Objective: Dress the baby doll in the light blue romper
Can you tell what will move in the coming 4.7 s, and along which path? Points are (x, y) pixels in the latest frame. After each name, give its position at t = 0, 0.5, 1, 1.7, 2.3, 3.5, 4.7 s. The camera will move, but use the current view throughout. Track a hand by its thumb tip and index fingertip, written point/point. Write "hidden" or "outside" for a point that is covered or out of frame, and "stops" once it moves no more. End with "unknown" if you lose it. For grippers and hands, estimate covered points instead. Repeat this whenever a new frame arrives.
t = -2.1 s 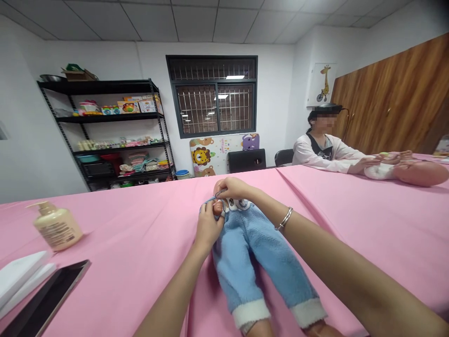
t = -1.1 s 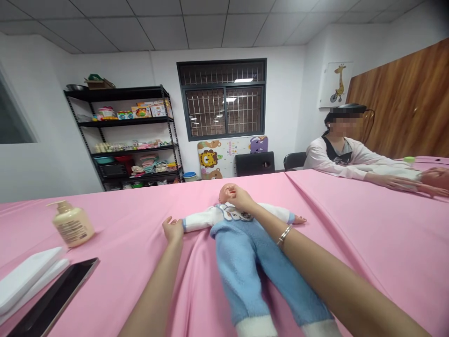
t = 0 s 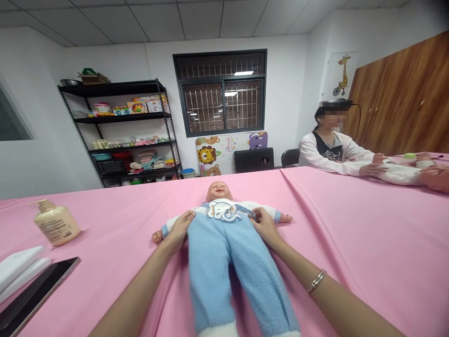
left hand: (199, 215)/(198, 220) (212, 209)/(214, 208) (241, 213)/(245, 205) (252, 213)/(257, 204) (248, 219)/(244, 215) (259, 224)/(255, 215) (195, 240)/(199, 236)
right hand: (249, 216)/(252, 213) (250, 215)/(249, 217) (249, 213)/(248, 220) (255, 215)/(247, 201) (251, 213)/(250, 212) unknown

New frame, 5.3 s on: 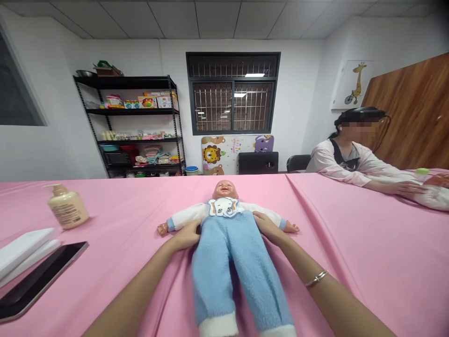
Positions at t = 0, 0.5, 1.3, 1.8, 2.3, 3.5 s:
left hand: (206, 235)/(212, 226) (200, 219)/(202, 218) (197, 213)/(195, 213) (197, 212)/(197, 214) (203, 213)/(200, 221) (213, 199)/(221, 195)

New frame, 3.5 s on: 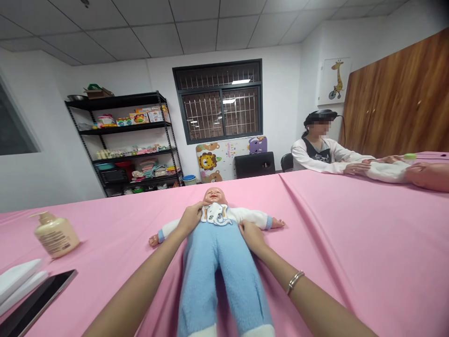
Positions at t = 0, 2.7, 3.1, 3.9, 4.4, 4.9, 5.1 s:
baby doll: (217, 232) (203, 230) (205, 231) (221, 230) (230, 230) (217, 229) (216, 229)
light blue romper: (219, 253) (205, 254) (208, 254) (226, 252) (237, 251) (221, 249) (220, 248)
right hand: (239, 223)/(240, 230) (209, 198)/(210, 193) (214, 206)/(213, 205) (213, 195)/(218, 192) (232, 205)/(240, 194) (255, 207)/(274, 208) (256, 210)/(275, 209)

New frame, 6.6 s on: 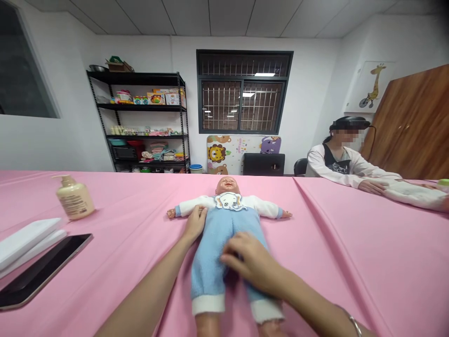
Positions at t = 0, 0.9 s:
left hand: (206, 209)/(207, 211) (216, 215)/(217, 208)
right hand: (221, 261)/(227, 265) (251, 219)/(247, 211)

